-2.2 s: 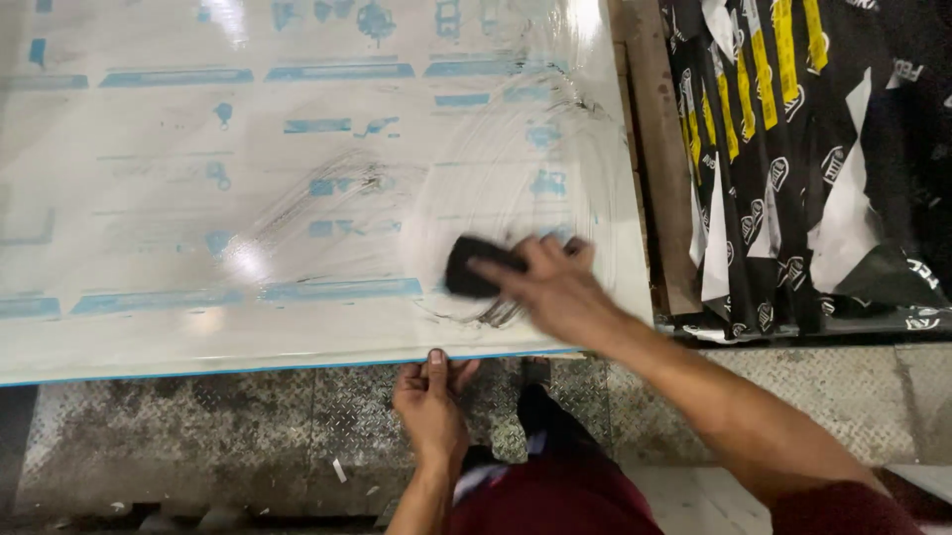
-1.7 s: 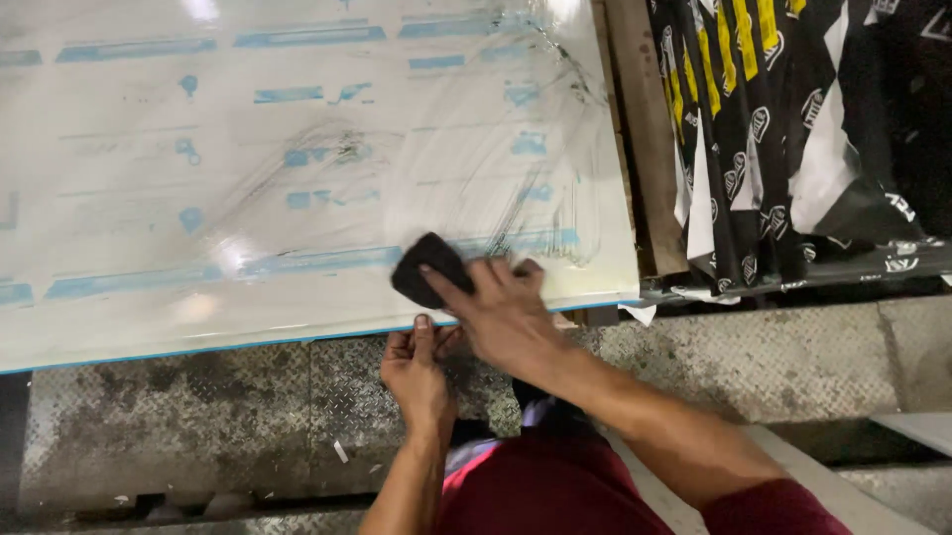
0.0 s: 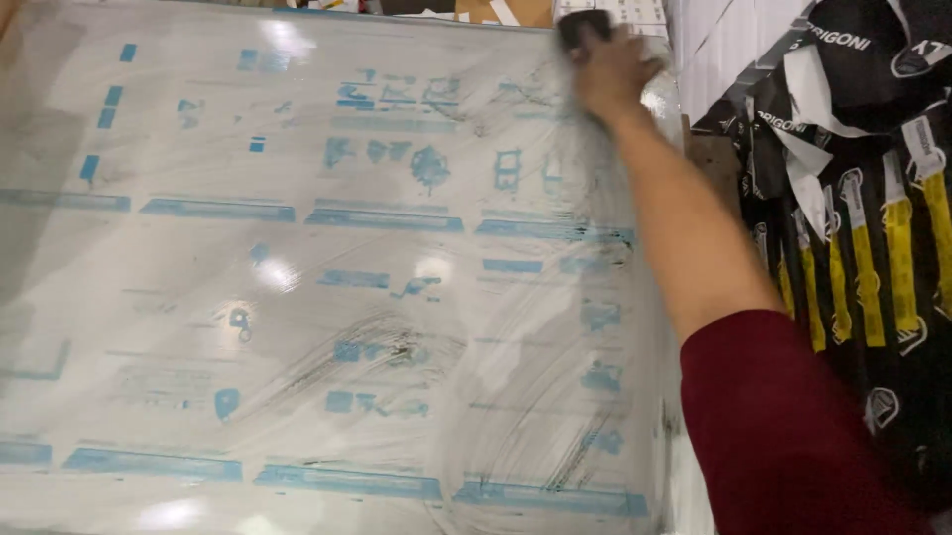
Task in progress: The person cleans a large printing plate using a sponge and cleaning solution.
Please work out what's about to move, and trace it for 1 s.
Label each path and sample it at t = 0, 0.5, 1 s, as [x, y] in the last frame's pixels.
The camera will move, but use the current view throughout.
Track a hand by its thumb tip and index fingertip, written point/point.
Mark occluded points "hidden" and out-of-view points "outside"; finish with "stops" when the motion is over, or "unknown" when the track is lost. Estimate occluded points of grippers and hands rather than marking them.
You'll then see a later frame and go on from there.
black sponge: [586, 33] [605, 98] [570, 212]
right hand: [578, 53]/[582, 30] [597, 130]/[605, 98] [589, 261]/[570, 216]

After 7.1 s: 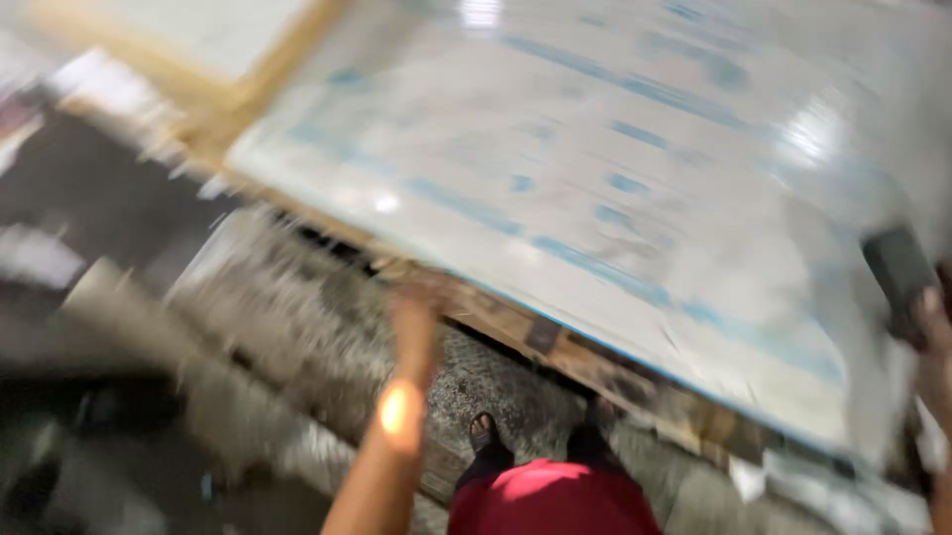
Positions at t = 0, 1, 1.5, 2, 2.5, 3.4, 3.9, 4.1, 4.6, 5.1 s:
black sponge: hidden [868, 404] [887, 411] [901, 386] [803, 340] [290, 123] [829, 317] [615, 178] [313, 121] [436, 148]
left hand: [443, 287]/[448, 285] [278, 228]/[266, 218] [238, 176]/[227, 160] unknown

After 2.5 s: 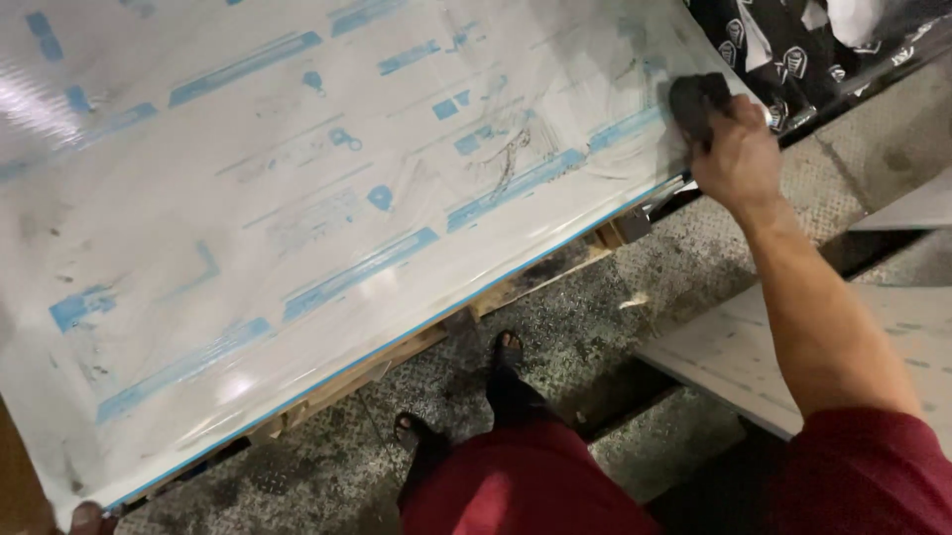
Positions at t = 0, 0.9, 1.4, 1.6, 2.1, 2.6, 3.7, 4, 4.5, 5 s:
black sponge: [701, 108] [58, 419] [695, 76] [457, 110] [91, 383] [274, 252] [593, 43] [105, 186] [424, 16] outside
left hand: [96, 484]/[59, 475] [115, 463]/[74, 451] [104, 486]/[71, 477] [117, 457]/[80, 444] [113, 448]/[68, 439] [119, 452]/[88, 443] [120, 485]/[72, 466] [143, 437]/[88, 417] [117, 470]/[68, 448] [149, 448]/[95, 430]
right hand: [702, 134]/[716, 103] [102, 427]/[106, 399] [665, 105]/[694, 90] [451, 150]/[459, 109] [115, 376]/[124, 364] [280, 289]/[265, 243] [574, 74]/[594, 44] [168, 228]/[121, 182] [447, 56]/[456, 39] [332, 41]/[338, 19]

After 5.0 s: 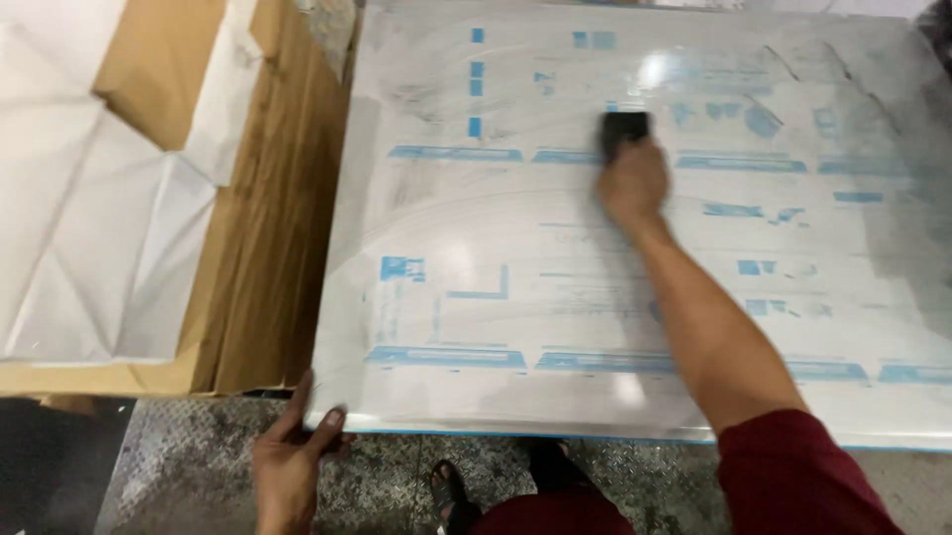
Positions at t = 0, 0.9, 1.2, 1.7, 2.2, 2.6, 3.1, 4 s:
black sponge: [625, 135] [829, 121] [411, 77] [691, 186] [592, 284] [446, 298] [648, 342] [935, 150]
left hand: [339, 414]/[309, 377] [321, 397]/[295, 362] [335, 398]/[307, 362] [321, 408]/[299, 368] [313, 416]/[294, 375] [305, 411]/[289, 368] [308, 416]/[291, 374] [333, 415]/[316, 371]
right hand: [607, 171]/[620, 157] [774, 111]/[783, 110] [431, 109]/[425, 96] [703, 215]/[707, 210] [595, 334]/[588, 309] [474, 312]/[469, 301] [645, 385]/[654, 343] [909, 185]/[930, 180]

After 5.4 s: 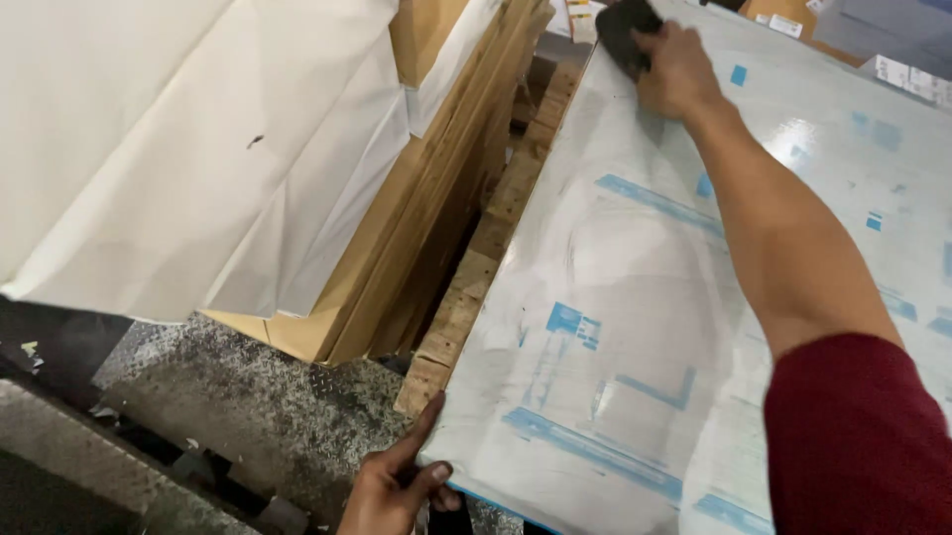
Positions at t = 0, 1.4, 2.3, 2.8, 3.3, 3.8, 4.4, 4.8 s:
black sponge: [629, 34] [830, 311] [862, 193] [660, 29] outside outside [536, 139] outside
left hand: [446, 474]/[442, 403] [425, 354]/[438, 326] [526, 246]/[532, 220] [505, 244]/[519, 212] [461, 230]/[463, 210] [475, 235]/[483, 214] [495, 242]/[514, 212] [494, 234]/[512, 201]
right hand: [646, 85]/[634, 45] [857, 341]/[827, 299] [890, 183]/[843, 165] [690, 46]/[670, 22] outside outside [561, 158]/[559, 126] outside

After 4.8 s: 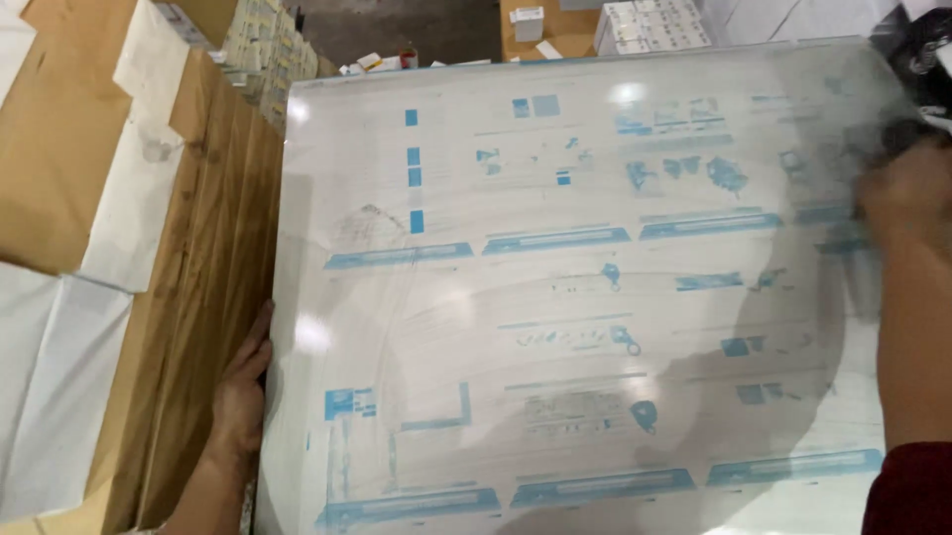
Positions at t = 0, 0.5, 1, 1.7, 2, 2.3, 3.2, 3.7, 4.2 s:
black sponge: [910, 141] [334, 243] [863, 194] [298, 385] [877, 292] [770, 281] [778, 398] [352, 454] [327, 148]
left hand: [272, 347]/[281, 308] [314, 350]/[319, 316] [286, 354]/[291, 316] [296, 384]/[311, 357] outside outside outside outside outside
right hand: [820, 157]/[836, 152] [336, 278]/[338, 249] [837, 228]/[859, 218] [328, 399]/[334, 363] [848, 315]/[852, 292] [768, 301]/[766, 278] [753, 425]/[791, 411] [354, 462]/[368, 440] [331, 151]/[334, 144]

